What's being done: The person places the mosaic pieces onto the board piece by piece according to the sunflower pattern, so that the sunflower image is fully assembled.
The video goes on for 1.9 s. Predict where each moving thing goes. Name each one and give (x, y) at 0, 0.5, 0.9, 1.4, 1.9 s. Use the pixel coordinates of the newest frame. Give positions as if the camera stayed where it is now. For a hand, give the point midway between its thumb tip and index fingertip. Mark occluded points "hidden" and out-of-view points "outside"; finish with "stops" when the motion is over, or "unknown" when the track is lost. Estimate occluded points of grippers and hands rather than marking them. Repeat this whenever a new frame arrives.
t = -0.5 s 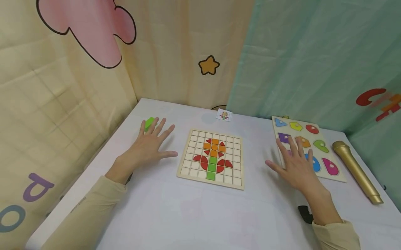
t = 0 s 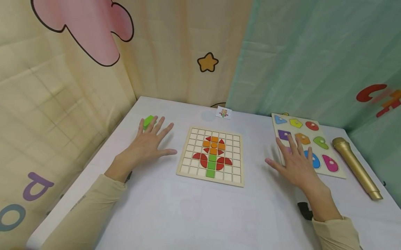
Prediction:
right hand: (271, 150) (247, 152) (222, 163) (219, 165) (247, 155)

